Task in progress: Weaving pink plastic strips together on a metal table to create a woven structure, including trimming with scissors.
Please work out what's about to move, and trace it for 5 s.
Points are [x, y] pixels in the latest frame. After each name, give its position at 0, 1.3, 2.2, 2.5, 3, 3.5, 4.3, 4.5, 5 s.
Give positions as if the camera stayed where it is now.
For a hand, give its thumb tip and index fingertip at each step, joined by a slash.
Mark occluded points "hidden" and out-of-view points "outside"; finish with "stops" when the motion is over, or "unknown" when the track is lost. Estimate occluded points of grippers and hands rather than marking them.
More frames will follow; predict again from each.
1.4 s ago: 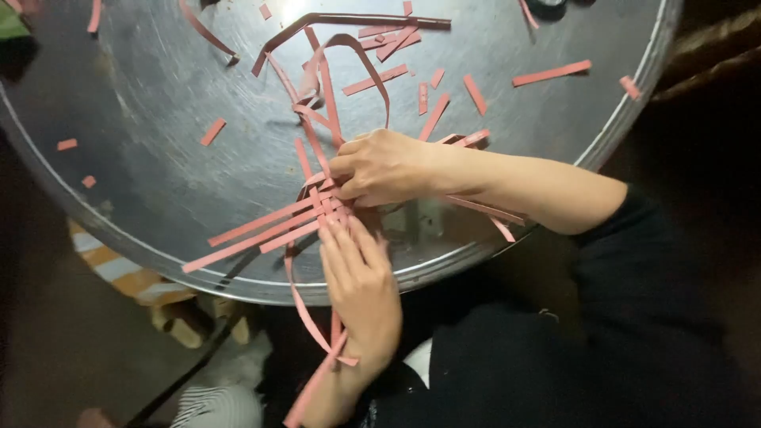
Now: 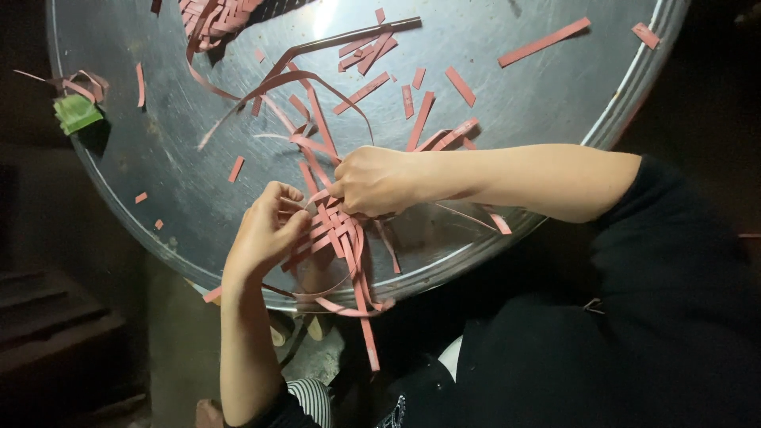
woven piece of pink plastic strips: [334, 219] [335, 217] [342, 212] [347, 200] [348, 203] [350, 196] [350, 201] [351, 202] [345, 197]
left hand: [305, 217]/[300, 200] [345, 249]/[324, 204] [351, 239]/[328, 192] [351, 239]/[329, 189] [351, 237]/[329, 186] [356, 212]/[331, 185] [352, 208]/[335, 178] [357, 211]/[337, 180] [358, 216]/[320, 184]
right hand: [353, 204]/[363, 206] [353, 212]/[359, 205] [365, 212]/[328, 192] [356, 172]/[348, 160] [366, 182]/[348, 168] [366, 167]/[344, 159] [382, 203]/[355, 179] [378, 206]/[354, 178] [370, 206]/[353, 171]

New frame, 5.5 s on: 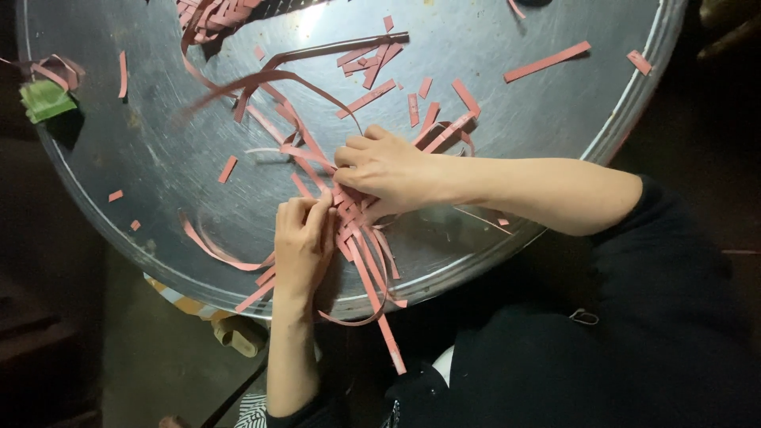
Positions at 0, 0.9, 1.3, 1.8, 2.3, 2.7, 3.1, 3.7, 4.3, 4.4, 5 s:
long bent pink plastic strip: [307, 53] [307, 53] [307, 53] [307, 53] [306, 88] [306, 118] [305, 152] [326, 148] [323, 133] [318, 133] [333, 125]
left hand: [335, 207]/[332, 197] [329, 210]/[326, 196] [361, 231]/[324, 196] [362, 226]/[328, 194] [364, 225]/[322, 198] [365, 224]/[316, 202] [361, 225]/[323, 200] [363, 222]/[310, 165] [368, 221]/[321, 169] [366, 220]/[323, 173] [366, 220]/[339, 213]
right hand: [373, 224]/[350, 178] [356, 171]/[335, 147] [444, 133]/[403, 139] [366, 46]/[354, 38] [426, 14]/[390, 1] [425, 160]/[365, 139] [320, 179]/[306, 156] [331, 161]/[312, 158] [309, 136]/[320, 170] [316, 144]/[320, 170] [324, 134]/[334, 142]

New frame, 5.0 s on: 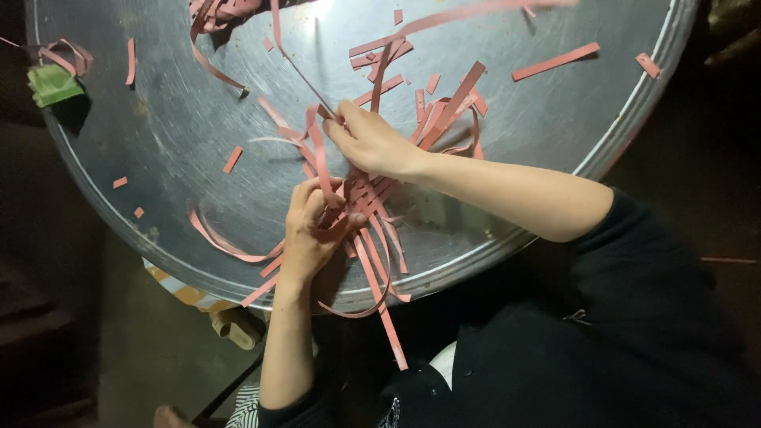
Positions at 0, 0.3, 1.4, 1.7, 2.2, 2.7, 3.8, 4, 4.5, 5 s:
woven piece of pink plastic strips: [359, 195] [360, 199] [350, 199] [352, 194] [355, 192] [351, 199] [336, 201] [338, 202] [343, 206] [344, 208]
long bent pink plastic strip: [338, 120] [339, 115] [338, 175] stops
left hand: [367, 217]/[341, 208] [369, 216]/[341, 216] [365, 221]/[326, 183] [364, 221]/[326, 181] [365, 220]/[339, 173] [362, 222]/[335, 174] [362, 225]/[309, 223] [355, 219]/[314, 215] [350, 228]/[320, 204] [353, 238]/[322, 205]
right hand: [328, 129]/[338, 138] [314, 135]/[333, 116] [361, 160]/[359, 164] [356, 149]/[341, 156] [363, 159]/[352, 154] [363, 178]/[349, 180] [360, 182]/[353, 183] [361, 181]/[353, 182] [369, 182]/[355, 180] [363, 178]/[355, 181]

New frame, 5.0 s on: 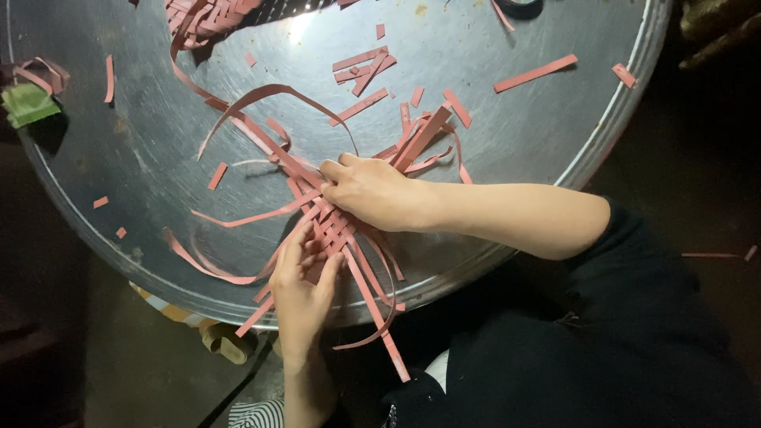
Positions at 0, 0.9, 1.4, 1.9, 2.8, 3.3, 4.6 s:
woven piece of pink plastic strips: [332, 221] [325, 213] [331, 211] [332, 199] [328, 155] [340, 151] [344, 154]
left hand: [341, 251]/[309, 219] outside outside unknown
right hand: [350, 190]/[342, 194] [344, 169]/[314, 169] [338, 180]/[329, 135] [354, 199]/[345, 183] [339, 132]/[337, 131] [353, 115]/[357, 118] [363, 128]/[356, 140]

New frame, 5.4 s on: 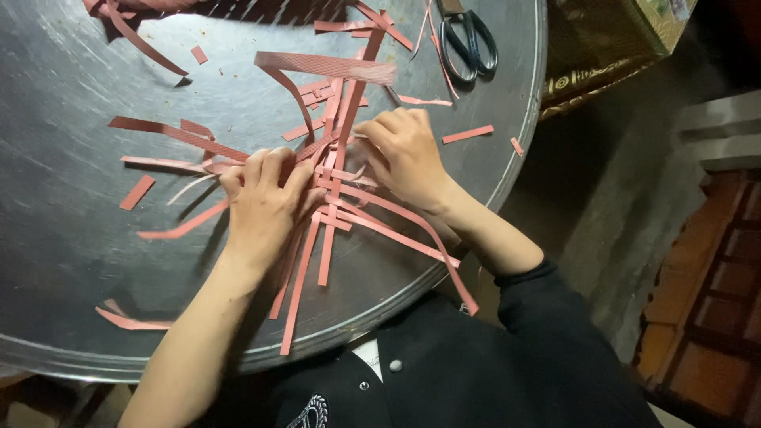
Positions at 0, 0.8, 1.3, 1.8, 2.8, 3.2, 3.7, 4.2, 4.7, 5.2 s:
woven piece of pink plastic strips: [327, 182] [312, 197] [308, 195] [308, 193] [320, 188] [320, 194] stops
left hand: [318, 187]/[307, 169] [295, 185]/[293, 159] [277, 143]/[269, 150] [276, 176]/[281, 161] [300, 184]/[309, 161] [296, 185]/[299, 163] [292, 188]/[306, 170] [292, 186]/[305, 163] [298, 180]/[306, 158] [298, 181]/[311, 163]
right hand: [364, 146]/[356, 133] [325, 194]/[318, 183] [330, 187]/[322, 187] [331, 191]/[317, 185] [333, 195]/[331, 139] [322, 167]/[319, 155] [324, 189]/[328, 190] [319, 171]/[323, 178] [323, 163]/[337, 169] [320, 170]/[332, 188]

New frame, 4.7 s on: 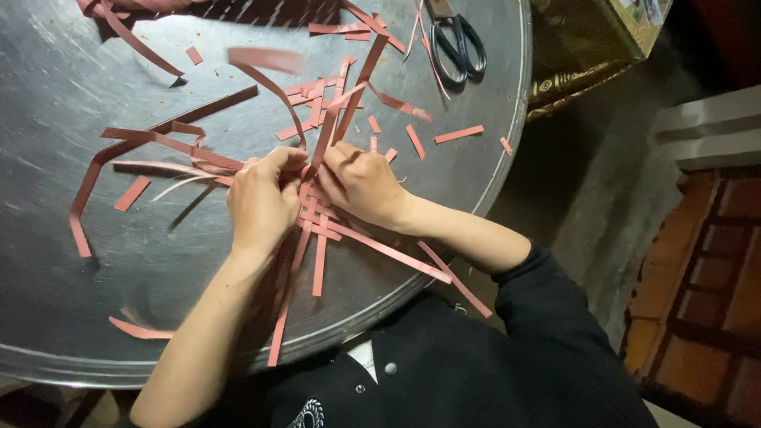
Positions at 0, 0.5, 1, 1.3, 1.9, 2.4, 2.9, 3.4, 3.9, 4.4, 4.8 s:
woven piece of pink plastic strips: [313, 202] [315, 201] [318, 201] [316, 203] [320, 202] [323, 200] [326, 197] [330, 199] [332, 201] [329, 199] [330, 206]
left hand: [296, 183]/[305, 161] [296, 184]/[310, 166] [300, 183]/[308, 166] [300, 181]/[309, 164] [306, 177]/[291, 159] [302, 170]/[296, 160] [298, 157]/[300, 156] [306, 180]/[328, 178] [329, 173]/[327, 183] [324, 166]/[313, 182] [328, 173]/[328, 181]
right hand: [322, 166]/[336, 171] [319, 173]/[331, 190] [336, 186]/[329, 178] [330, 186]/[329, 187] [341, 185]/[337, 187] [349, 186]/[333, 175] [342, 193]/[335, 171] [348, 194]/[343, 184] [362, 133]/[347, 144] [335, 176]/[339, 165] [348, 202]/[339, 195]

